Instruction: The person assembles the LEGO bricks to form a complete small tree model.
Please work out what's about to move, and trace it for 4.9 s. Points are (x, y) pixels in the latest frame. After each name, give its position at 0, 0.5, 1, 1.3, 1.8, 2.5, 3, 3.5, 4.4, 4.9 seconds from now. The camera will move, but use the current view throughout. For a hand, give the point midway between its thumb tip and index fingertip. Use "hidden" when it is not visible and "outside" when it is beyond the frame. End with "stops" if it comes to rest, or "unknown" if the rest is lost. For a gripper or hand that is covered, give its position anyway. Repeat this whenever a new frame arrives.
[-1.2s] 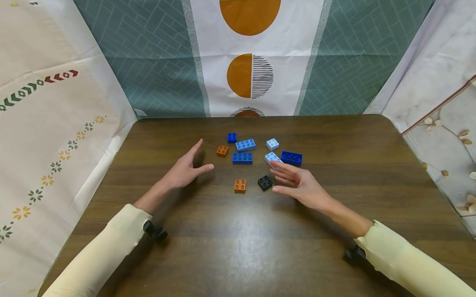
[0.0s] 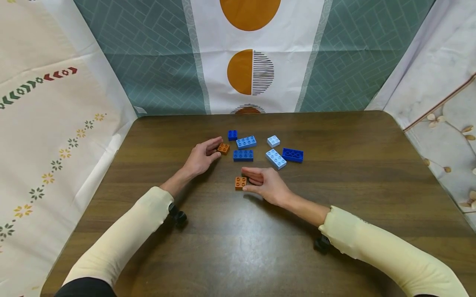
orange 2x2 brick: (223, 148) (225, 150) (222, 150) (227, 154) (243, 168) (255, 181) (258, 182) stops
orange 2x2 brick: (240, 183) (241, 183) (249, 182) (255, 185) (259, 188) stops
left hand: (219, 146) (221, 148) (217, 148) (222, 153) (238, 167) (251, 181) (253, 182) stops
right hand: (240, 179) (240, 181) (248, 181) (255, 183) stops

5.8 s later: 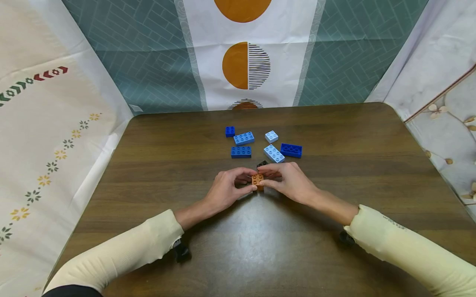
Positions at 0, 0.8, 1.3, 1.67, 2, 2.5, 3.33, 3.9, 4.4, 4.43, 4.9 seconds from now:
black 2x2 brick: (262, 164) (262, 164) (263, 168) (263, 168) (263, 167) (263, 165) (261, 171) (258, 178) stops
right hand: (257, 175) (261, 164) (261, 166) (261, 166) (261, 166) (262, 162) (260, 170) (256, 178) stops

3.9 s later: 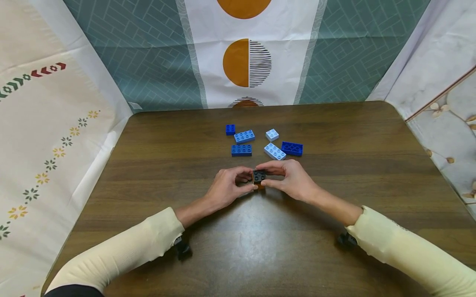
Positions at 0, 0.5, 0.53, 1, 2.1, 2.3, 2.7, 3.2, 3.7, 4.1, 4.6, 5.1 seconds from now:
left hand: (253, 180) (253, 180) (253, 180) (253, 180) (252, 177) (252, 177) (252, 176) (252, 176) (252, 175) (252, 176) (236, 147) (231, 146)

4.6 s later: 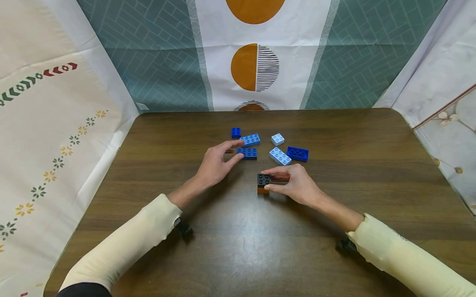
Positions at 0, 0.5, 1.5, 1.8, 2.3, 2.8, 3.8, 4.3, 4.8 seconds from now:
medium blue 2x4 brick: (248, 153) (248, 153) (248, 158) (249, 162) (250, 173) (252, 176) stops
left hand: (242, 150) (237, 149) (238, 158) (238, 162) (240, 173) (242, 177) stops

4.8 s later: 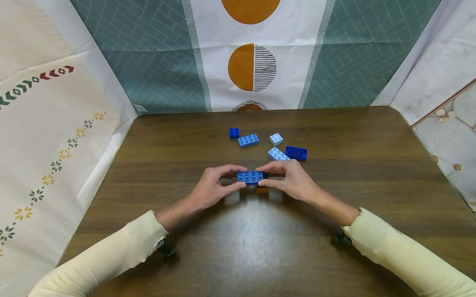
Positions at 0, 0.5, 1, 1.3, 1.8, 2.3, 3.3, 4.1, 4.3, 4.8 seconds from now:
dark blue 2x4 brick: (296, 153) (296, 153) (296, 153) (296, 153) (296, 153) (297, 153) (301, 154) (301, 156) (300, 158) (295, 166)
right hand: (256, 177) (256, 178) (256, 176) (270, 160) (301, 142) (299, 150) (301, 154) (301, 152) (299, 153) (296, 160)

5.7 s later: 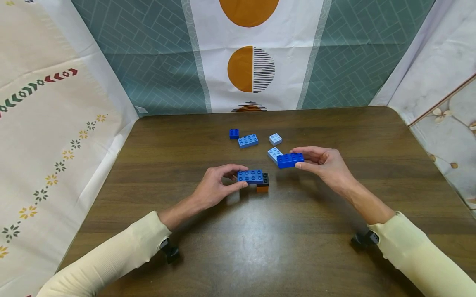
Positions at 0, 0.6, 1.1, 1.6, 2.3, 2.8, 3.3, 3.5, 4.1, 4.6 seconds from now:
dark blue 2x4 brick: (290, 160) (284, 169) (278, 173) stops
right hand: (293, 157) (287, 167) (281, 173) (276, 174) (276, 176) (266, 177) (260, 176) stops

